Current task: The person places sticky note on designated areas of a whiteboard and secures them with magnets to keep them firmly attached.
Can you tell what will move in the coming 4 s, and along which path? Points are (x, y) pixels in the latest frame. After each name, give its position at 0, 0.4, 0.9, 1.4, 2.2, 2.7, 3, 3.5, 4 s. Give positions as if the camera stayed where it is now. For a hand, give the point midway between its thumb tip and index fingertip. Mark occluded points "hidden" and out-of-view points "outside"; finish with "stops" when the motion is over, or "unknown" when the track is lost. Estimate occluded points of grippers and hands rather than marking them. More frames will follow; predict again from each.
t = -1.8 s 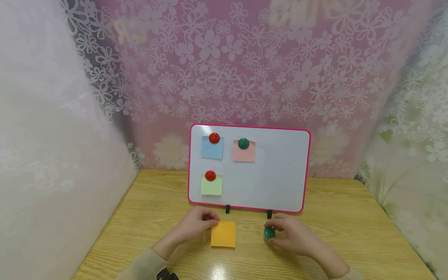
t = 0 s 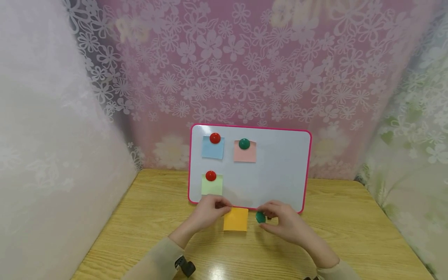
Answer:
orange sticky note: (236, 219) (239, 216) (241, 209) (242, 204) (243, 197) (243, 192) (243, 190) stops
round green magnet: (260, 217) (259, 212) (257, 206) (256, 201) (253, 195) (253, 191) (251, 187) (249, 183) (247, 181)
left hand: (237, 208) (240, 203) (241, 199) (243, 193) (244, 187) (244, 182) (246, 181) (244, 178) (244, 177)
right hand: (262, 219) (261, 213) (259, 207) (258, 203) (254, 197) (255, 192) (253, 188) (251, 184) (250, 182)

